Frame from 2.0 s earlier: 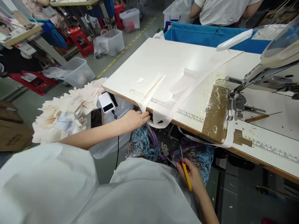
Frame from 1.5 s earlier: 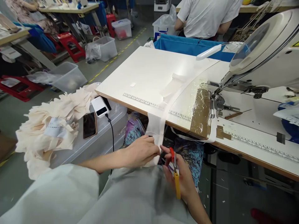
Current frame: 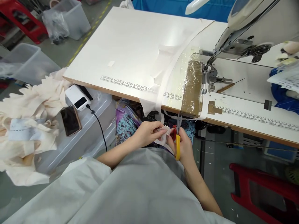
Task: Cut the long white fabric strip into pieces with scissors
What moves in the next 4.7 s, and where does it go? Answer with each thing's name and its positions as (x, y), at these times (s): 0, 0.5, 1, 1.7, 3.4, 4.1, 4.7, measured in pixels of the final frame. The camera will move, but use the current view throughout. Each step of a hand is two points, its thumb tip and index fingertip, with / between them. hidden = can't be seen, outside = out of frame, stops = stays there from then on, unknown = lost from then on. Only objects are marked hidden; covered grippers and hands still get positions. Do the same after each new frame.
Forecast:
red and yellow handled scissors: (177, 136) (180, 147) (178, 148) (177, 146) (245, 213) (169, 146) (167, 145)
long white fabric strip: (161, 90) (161, 92) (161, 89) (161, 89) (149, 100) (161, 89) (162, 89)
left hand: (167, 131)/(164, 134) (166, 132)/(162, 138) (162, 132)/(159, 137) (163, 133)/(159, 139) (141, 118)/(141, 119) (148, 133)/(148, 137) (149, 132)/(148, 137)
right hand: (166, 135)/(170, 134) (174, 150)/(180, 153) (170, 147)/(183, 149) (169, 146)/(182, 147) (228, 194)/(232, 203) (159, 149)/(171, 148) (159, 143)/(172, 146)

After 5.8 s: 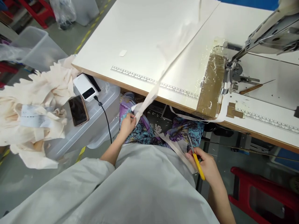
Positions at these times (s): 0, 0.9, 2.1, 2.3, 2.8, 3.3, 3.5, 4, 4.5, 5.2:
red and yellow handled scissors: (195, 157) (186, 145) (179, 139) (185, 140) (268, 181) (237, 191) (202, 165) (177, 142) (175, 141) (172, 139)
long white fabric strip: (163, 76) (150, 79) (150, 78) (149, 81) (155, 85) (171, 86) (178, 84) (177, 84) (177, 85) (181, 76)
left hand: (140, 118)/(141, 117) (171, 130)/(166, 135) (170, 131)/(166, 135) (176, 120)/(172, 120) (169, 51)/(168, 51) (158, 127)/(155, 129) (160, 131)/(158, 132) (159, 129)/(157, 133) (158, 128)/(156, 133) (158, 128)/(154, 134)
right hand: (184, 152)/(192, 158) (176, 148)/(186, 149) (170, 141)/(180, 143) (174, 138)/(178, 140) (246, 167)/(241, 167) (220, 176)/(226, 184) (195, 163)/(196, 167) (168, 146)/(178, 146) (167, 141)/(180, 142) (165, 138)/(177, 141)

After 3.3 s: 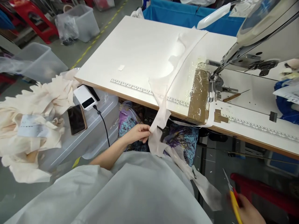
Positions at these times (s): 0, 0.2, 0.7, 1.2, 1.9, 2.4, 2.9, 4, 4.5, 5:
red and yellow handled scissors: (233, 196) (197, 169) (173, 148) (171, 147) (167, 145) (171, 151) (185, 155) (180, 153) (195, 155) (188, 160)
long white fabric strip: (164, 96) (170, 94) (170, 94) (171, 95) (173, 87) (175, 87) (174, 86) (170, 86) (138, 88) (148, 90)
left hand: (154, 133)/(152, 135) (156, 136)/(154, 138) (155, 135)/(153, 139) (154, 134)/(152, 139) (154, 134)/(151, 140) (155, 120)/(154, 114) (162, 122)/(162, 124) (157, 124)/(158, 124) (99, 147)/(99, 146) (165, 143)/(160, 147)
right hand: (216, 181)/(223, 189) (190, 167)/(192, 172) (164, 151)/(174, 151) (163, 146)/(176, 147) (161, 144)/(172, 146) (164, 148)/(174, 152) (174, 152)/(179, 156) (169, 151)/(176, 156) (183, 150)/(186, 153) (178, 159)/(183, 164)

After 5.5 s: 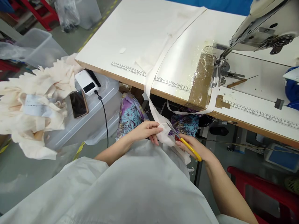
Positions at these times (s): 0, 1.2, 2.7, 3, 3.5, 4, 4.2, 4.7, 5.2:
red and yellow handled scissors: (183, 141) (173, 136) (191, 142) (196, 144) (201, 143) (207, 145) (213, 145) (230, 144) (230, 133)
long white fabric strip: (152, 76) (151, 75) (176, 68) stops
short white fabric piece: hidden hidden (177, 141) (178, 139) (180, 137) (186, 136) (191, 134) (191, 131) (196, 129)
left hand: (166, 129)/(160, 134) (162, 123)/(159, 128) (166, 139)/(170, 137) (167, 140)/(172, 137) (166, 142)/(171, 142) (191, 140)/(183, 147) (190, 134)/(188, 135) (195, 130)/(198, 127) (200, 127)/(197, 129)
right hand: (174, 144)/(182, 146) (165, 135)/(177, 139) (184, 139)/(188, 140) (187, 139)/(191, 140) (192, 138)/(194, 139) (197, 138)/(201, 139) (200, 138)/(205, 138) (215, 136)/(219, 137) (212, 134)/(212, 132)

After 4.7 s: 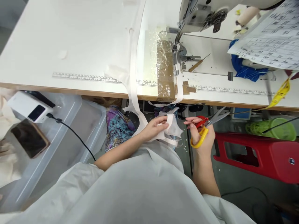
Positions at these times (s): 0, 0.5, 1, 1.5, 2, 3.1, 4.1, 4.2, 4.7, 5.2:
red and yellow handled scissors: (203, 128) (200, 120) (240, 120) (231, 125) (229, 123) (193, 152) (198, 151) (200, 151) (225, 165) (226, 164)
short white fabric piece: (169, 126) (171, 126) (179, 121) (176, 122) (177, 123) (171, 127) (170, 126) (171, 127) (181, 133) (181, 130)
left hand: (172, 125)/(175, 119) (173, 124)/(172, 125) (152, 119)/(148, 117) (150, 119)/(149, 117) (148, 120)/(149, 118) (150, 111)/(150, 108) (149, 113)/(149, 105) (149, 113)/(148, 104) (146, 113)/(146, 105) (144, 114)/(144, 105)
right hand: (190, 123)/(194, 123) (185, 127)/(186, 122) (214, 127)/(216, 120) (211, 127)/(214, 122) (210, 126)/(215, 121) (196, 151)/(194, 153) (197, 152)/(199, 151) (199, 152)/(202, 152) (218, 156)/(220, 159) (217, 155)/(222, 159)

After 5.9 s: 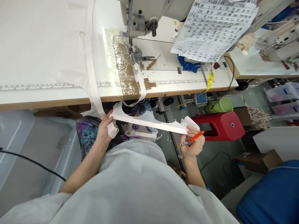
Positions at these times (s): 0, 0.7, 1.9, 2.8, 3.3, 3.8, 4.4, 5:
red and yellow handled scissors: (191, 141) (209, 141) (175, 140) (145, 138) (159, 133) (170, 130) (130, 131) (132, 131)
long white fabric strip: (92, 81) (92, 81) (96, 91) (100, 115) (107, 79) (94, 83) (95, 85) (96, 86)
short white fabric piece: (150, 122) (157, 123) (152, 129) hidden hidden hidden hidden hidden
left hand: (114, 117)/(114, 110) (116, 129)/(118, 119) (110, 128)/(113, 126) (109, 82)/(108, 78) (85, 35)/(82, 37) (101, 123)/(104, 126) (101, 129)/(107, 134) (103, 130)/(109, 135)
right hand: (185, 134)/(187, 136) (203, 125)/(210, 130) (173, 141)/(175, 139) (133, 139)/(134, 138) unknown

